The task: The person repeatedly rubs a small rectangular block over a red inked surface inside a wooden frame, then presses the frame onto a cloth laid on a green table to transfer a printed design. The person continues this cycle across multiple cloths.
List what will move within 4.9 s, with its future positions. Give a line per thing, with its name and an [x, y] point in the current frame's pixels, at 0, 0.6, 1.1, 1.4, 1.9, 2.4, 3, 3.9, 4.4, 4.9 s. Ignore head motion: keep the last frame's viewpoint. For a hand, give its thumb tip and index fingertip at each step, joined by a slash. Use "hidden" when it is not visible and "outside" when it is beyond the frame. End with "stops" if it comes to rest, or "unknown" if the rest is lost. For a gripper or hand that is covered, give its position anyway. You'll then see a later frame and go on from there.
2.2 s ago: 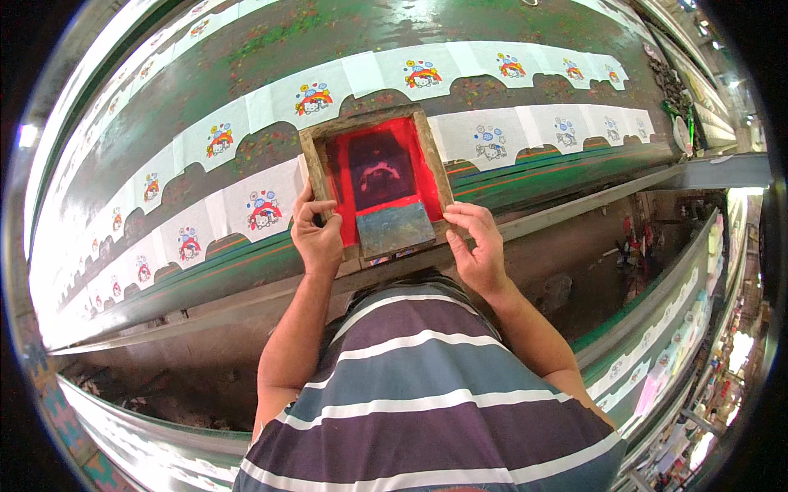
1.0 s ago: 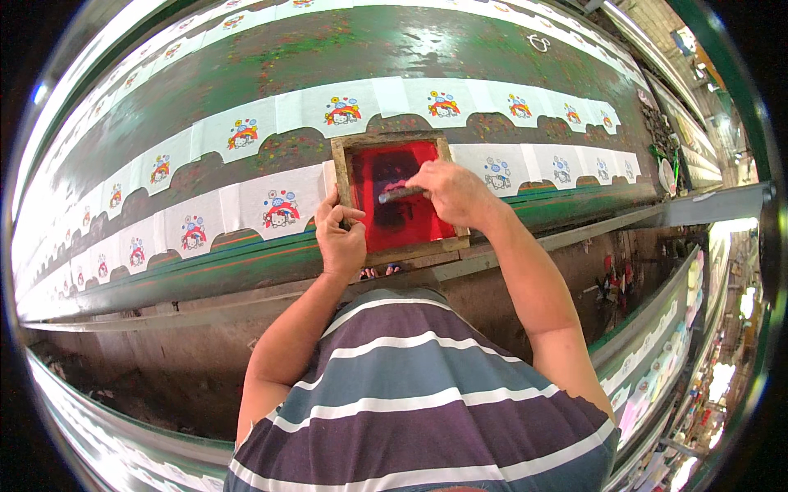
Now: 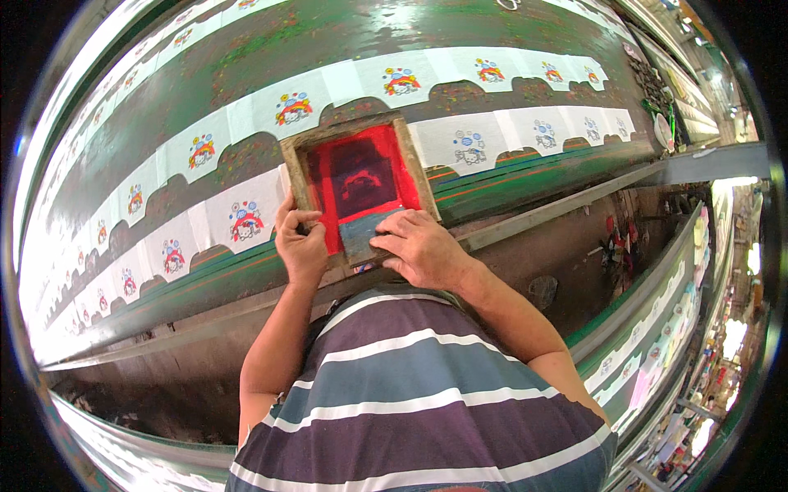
wooden screen-printing frame with red ink: [361, 191] [449, 161] [465, 160] [465, 160] [455, 160] [462, 159] [461, 159] [511, 148] [539, 143] [525, 146]
small blue-grey rectangular squeegee block: [373, 236] [473, 205] [488, 198] [488, 198] [486, 194] [474, 142] [480, 172] [538, 187] [566, 175] [570, 174]
left hand: [315, 223]/[318, 217] [404, 194]/[409, 188] [412, 190]/[415, 184] [412, 189]/[415, 182] [414, 188]/[418, 183] [424, 187]/[428, 182] [424, 188]/[429, 183] [472, 177]/[480, 169] [500, 168]/[505, 161] [498, 170]/[503, 162]
right hand: [391, 256]/[378, 239] [508, 207]/[509, 189] [523, 210]/[525, 191] [523, 211]/[526, 192] [497, 211]/[485, 199] [494, 136]/[479, 133] [494, 180]/[480, 172] [554, 196]/[555, 181] [583, 190]/[583, 176] [590, 180]/[588, 169]

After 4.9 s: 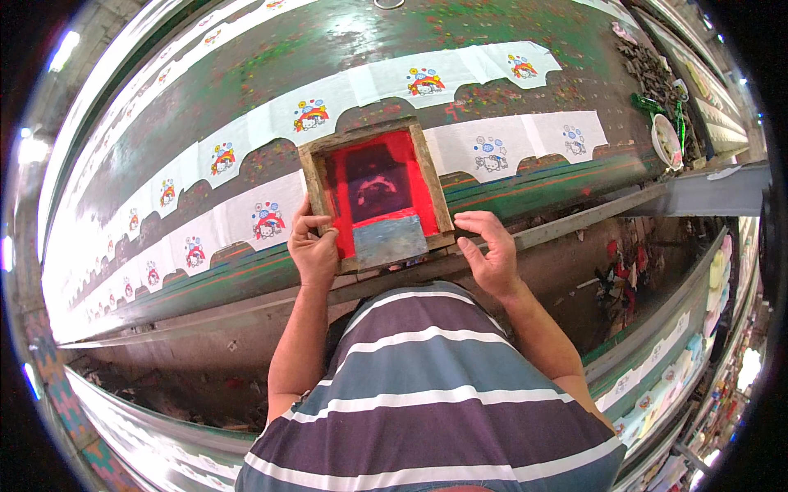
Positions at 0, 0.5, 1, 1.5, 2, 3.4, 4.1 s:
wooden screen-printing frame with red ink: [377, 193] [378, 193] [382, 194] [384, 193] [383, 194] [488, 165] [477, 167]
small blue-grey rectangular squeegee block: [390, 241] [390, 241] [386, 236] [373, 179] [372, 208] [508, 209] [510, 208]
left hand: [333, 229]/[330, 222] [336, 228]/[335, 224] [340, 227]/[340, 222] [344, 226]/[347, 219] [345, 228]/[348, 220] [437, 196]/[442, 189] [436, 196]/[440, 190]
right hand: [459, 238]/[457, 222] [435, 251]/[432, 239] [406, 255]/[391, 242] [404, 171]/[386, 167] [404, 213]/[385, 203] [548, 223]/[549, 205] [544, 226]/[547, 209]

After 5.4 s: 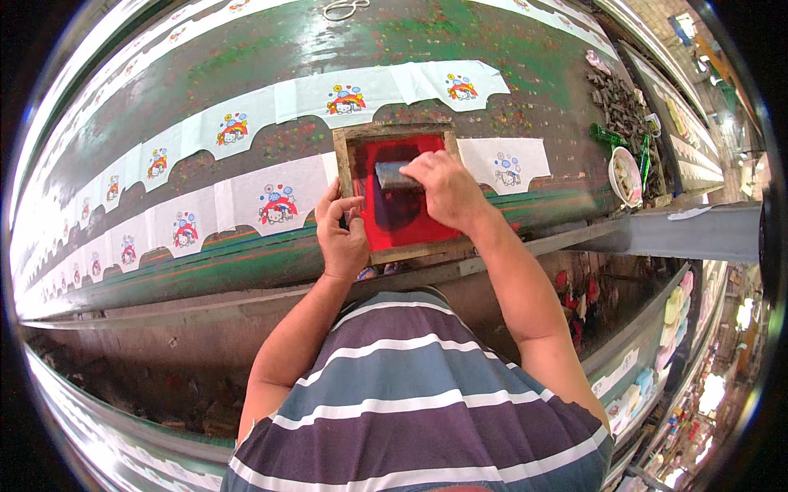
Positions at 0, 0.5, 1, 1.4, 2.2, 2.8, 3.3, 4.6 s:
wooden screen-printing frame with red ink: [401, 192] [400, 192] [455, 180] [500, 180] [492, 182] [494, 182] [497, 181] [382, 151]
small blue-grey rectangular squeegee block: [399, 175] [409, 241] [471, 230] [518, 224] [523, 220] [519, 219] [506, 142] [401, 208]
left hand: [353, 214]/[360, 201] [353, 215]/[353, 198] [403, 210]/[410, 201] [455, 206]/[462, 198] [455, 205]/[460, 197] [456, 205]/[463, 197] [457, 203]/[465, 193] [341, 213]/[329, 200]
right hand: [426, 183]/[406, 171] [420, 261]/[409, 245] [509, 230]/[509, 216] [549, 227]/[549, 214] [543, 236]/[548, 221] [529, 230]/[521, 218] [525, 147]/[512, 138] [595, 227]/[575, 216]

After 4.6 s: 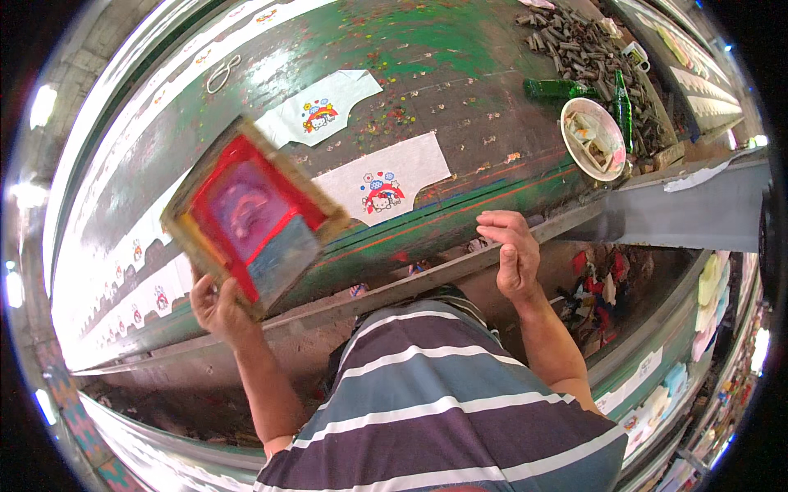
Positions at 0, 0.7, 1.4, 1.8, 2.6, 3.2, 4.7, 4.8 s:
wooden screen-printing frame with red ink: [252, 215] [358, 243] [582, 332] [595, 392] [569, 446] [562, 437] [635, 360] [634, 359]
small blue-grey rectangular squeegee block: [284, 260] [352, 313] [535, 369] [562, 409] [565, 431] [562, 421] [643, 340] [642, 340]
left hand: [229, 280]/[210, 275] [293, 278]/[274, 280] [538, 293]/[546, 295] [610, 348]/[608, 352] [595, 421]/[599, 422] [588, 417]/[592, 422] [649, 335]/[651, 340] [648, 335]/[650, 340]
right hand: [501, 245]/[480, 230] [453, 313]/[448, 284] [559, 395]/[576, 377] [549, 438]/[560, 426] [517, 468]/[515, 466] [512, 451]/[508, 450] [617, 359]/[614, 371] [616, 358]/[613, 371]

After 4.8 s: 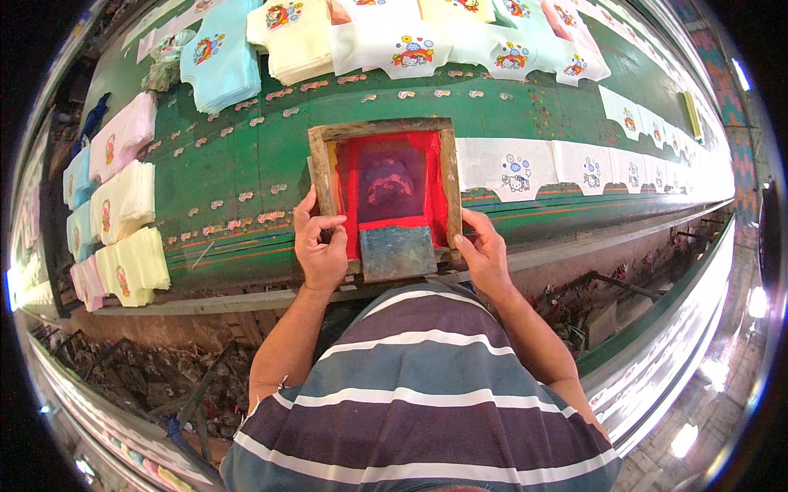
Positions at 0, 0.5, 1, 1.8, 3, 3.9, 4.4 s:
wooden screen-printing frame with red ink: [388, 197] [389, 198] [382, 196] [388, 198] [388, 199] [486, 187] [506, 185]
small blue-grey rectangular squeegee block: [398, 253] [399, 252] [397, 252] [393, 249] [393, 251] [492, 236] [511, 235]
left hand: [339, 227]/[343, 222] [340, 228]/[341, 219] [335, 222]/[332, 214] [339, 222]/[336, 214] [337, 219]/[335, 207] [438, 212]/[445, 204] [460, 208]/[463, 201]
right hand: [456, 238]/[456, 210] [455, 240]/[457, 210] [448, 247]/[448, 226] [415, 262]/[403, 246] [407, 274]/[393, 256] [533, 247]/[539, 229] [551, 249]/[556, 232]

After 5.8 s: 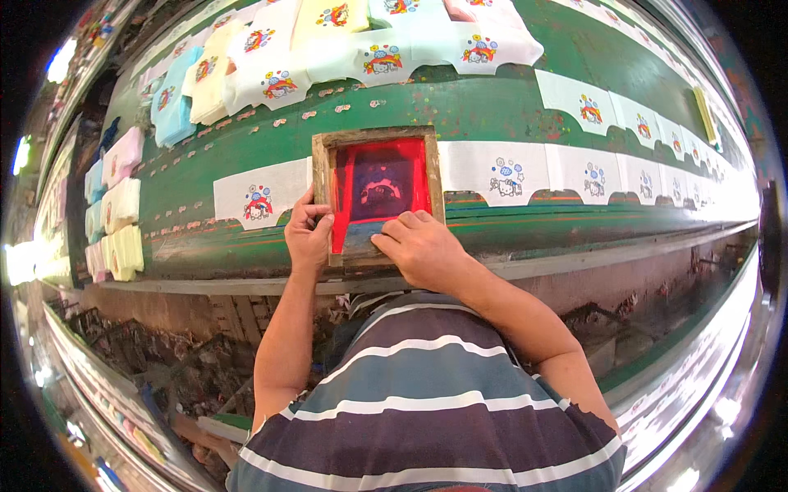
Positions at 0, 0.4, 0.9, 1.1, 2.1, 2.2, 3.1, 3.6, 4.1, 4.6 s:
wooden screen-printing frame with red ink: [378, 194] [377, 192] [383, 190] [384, 189] [395, 187] [421, 186] [502, 183] [502, 186] [485, 179] [474, 178]
small blue-grey rectangular squeegee block: [373, 237] [374, 238] [369, 174] [373, 151] [404, 241] [433, 239] [516, 232] stops
left hand: [328, 216]/[326, 209] [326, 212]/[323, 207] [336, 211]/[334, 206] [338, 211]/[337, 206] [345, 214]/[346, 205] [369, 211]/[371, 203] [451, 199]/[454, 193] [453, 202]/[456, 195] [437, 200]/[438, 188] [431, 200]/[429, 185]
right hand: [394, 255]/[384, 242] [393, 252]/[389, 243] [403, 174]/[386, 163] [404, 161]/[386, 148] [462, 247]/[465, 228] [484, 248]/[487, 229] [547, 247]/[554, 228] [553, 248]/[560, 230] [575, 253]/[583, 240] [533, 258]/[536, 241]

